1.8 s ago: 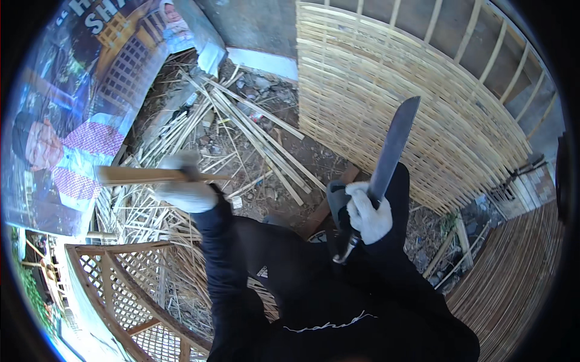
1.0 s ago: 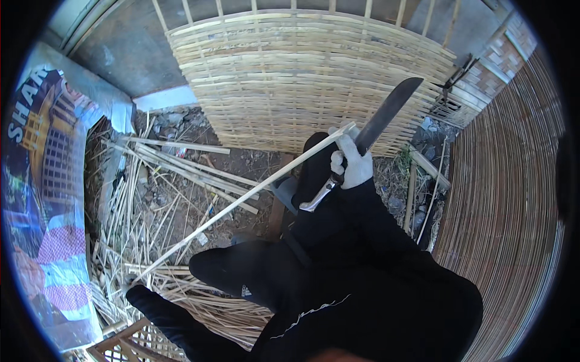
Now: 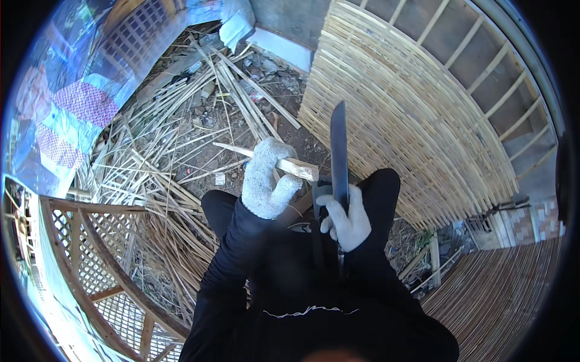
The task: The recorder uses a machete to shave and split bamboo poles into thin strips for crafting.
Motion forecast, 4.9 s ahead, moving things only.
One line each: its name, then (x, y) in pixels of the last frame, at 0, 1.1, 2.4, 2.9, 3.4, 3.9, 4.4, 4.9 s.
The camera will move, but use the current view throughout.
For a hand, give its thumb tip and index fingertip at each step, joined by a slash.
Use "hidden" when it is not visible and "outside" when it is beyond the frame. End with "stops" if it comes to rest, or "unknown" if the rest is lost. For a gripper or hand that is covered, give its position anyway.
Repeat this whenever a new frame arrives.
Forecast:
machete with a long steel blade: (340, 176) (284, 98) (263, 96) (258, 90) (219, 65) (213, 6) (153, 6) outside
long flat bamboo strip: (276, 162) (264, 155) (260, 155) (256, 149) (242, 138) (233, 113) (221, 99) (215, 86)
left hand: (298, 178)/(291, 158) (281, 163)/(262, 144) (279, 162)/(260, 142) (259, 152)/(243, 127) (238, 147)/(231, 130) (231, 130)/(220, 112) (230, 113)/(217, 100) (225, 99)/(212, 97)
right hand: (331, 204)/(335, 193) (287, 173)/(296, 136) (280, 177)/(291, 124) (282, 168)/(290, 127) (267, 155)/(268, 108) (248, 102)/(243, 23) (213, 65)/outside (197, 23)/outside

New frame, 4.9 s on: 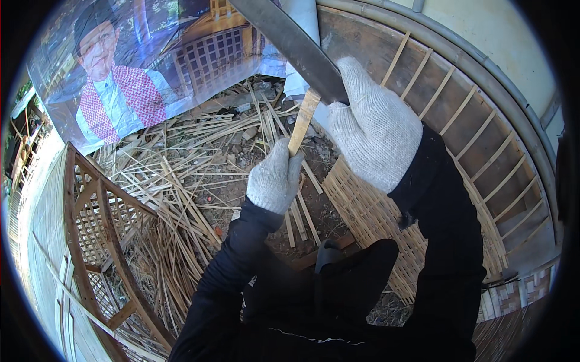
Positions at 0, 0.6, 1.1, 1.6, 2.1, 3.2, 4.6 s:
machete with a long steel blade: (313, 65) (302, 53) (301, 54) (297, 73) (298, 90) (333, 85) (307, 46)
long flat bamboo strip: (295, 143) (286, 156) (285, 169) (287, 184) (288, 193) (304, 181) (335, 140)
left hand: (300, 156)/(290, 150) (294, 168)/(282, 160) (286, 184)/(276, 181) (288, 202)/(279, 199) (288, 214)/(281, 208) (304, 201)/(295, 200) (357, 59)/(346, 66)
right hand: (331, 111)/(334, 81) (324, 93)/(330, 62) (317, 95)/(329, 56) (310, 108)/(322, 66) (310, 129)/(321, 83) (341, 106)/(348, 84) (339, 101)/(340, 94)

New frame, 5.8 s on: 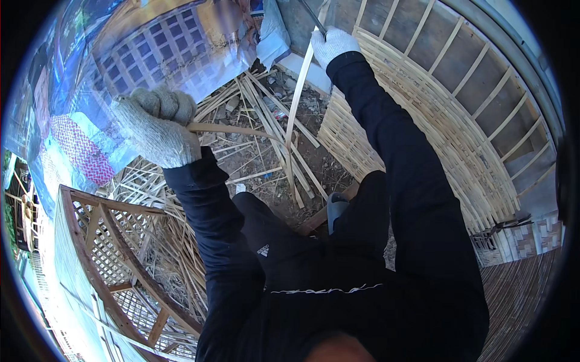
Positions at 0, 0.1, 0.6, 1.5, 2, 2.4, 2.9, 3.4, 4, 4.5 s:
machete with a long steel blade: (316, 22) (321, 20) (343, 21) (268, 58) (342, 55) (247, 114) (258, 180) hidden hidden (257, 202)
long flat bamboo strip: (237, 129) (229, 138) (192, 193) (169, 211) (177, 230) (163, 168) (203, 168) (170, 171) (194, 179) (195, 179)
thin pale bamboo strip: (301, 81) (302, 82) (317, 91) (257, 139) (301, 129) (242, 158) (230, 153) (176, 149) (190, 166) (192, 169)
left hand: (117, 96)/(148, 121) (104, 114)/(138, 137) (78, 201)/(105, 214) (66, 173)/(90, 197) (73, 240)/(94, 250) (160, 147)/(160, 150) (230, 166)/(223, 162) (187, 152)/(193, 146) (173, 158)/(179, 156) (172, 161)/(179, 161)
right hand: (312, 30)/(323, 38) (316, 31)/(327, 39) (335, 31)/(349, 35) (262, 60)/(276, 60) (332, 56)/(331, 60) (235, 127)/(249, 105) (270, 205)/(278, 197) (290, 223)/(293, 218) (285, 216)/(290, 216) (270, 215)/(275, 215)

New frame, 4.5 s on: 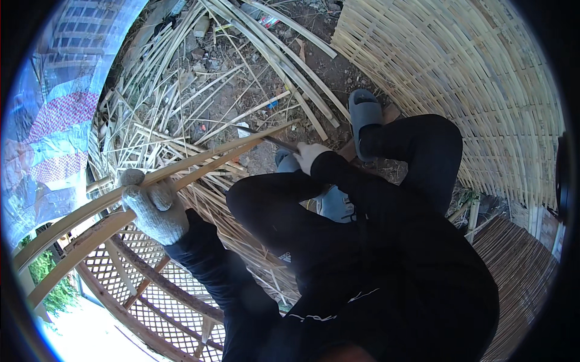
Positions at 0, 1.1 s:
machete with a long steel blade: (276, 142) (350, 155)
long flat bamboo strip: (174, 186) (91, 267)
thin pale bamboo strip: (161, 174) (77, 217)
right hand: (297, 156)/(303, 153) (327, 125)/(337, 129)

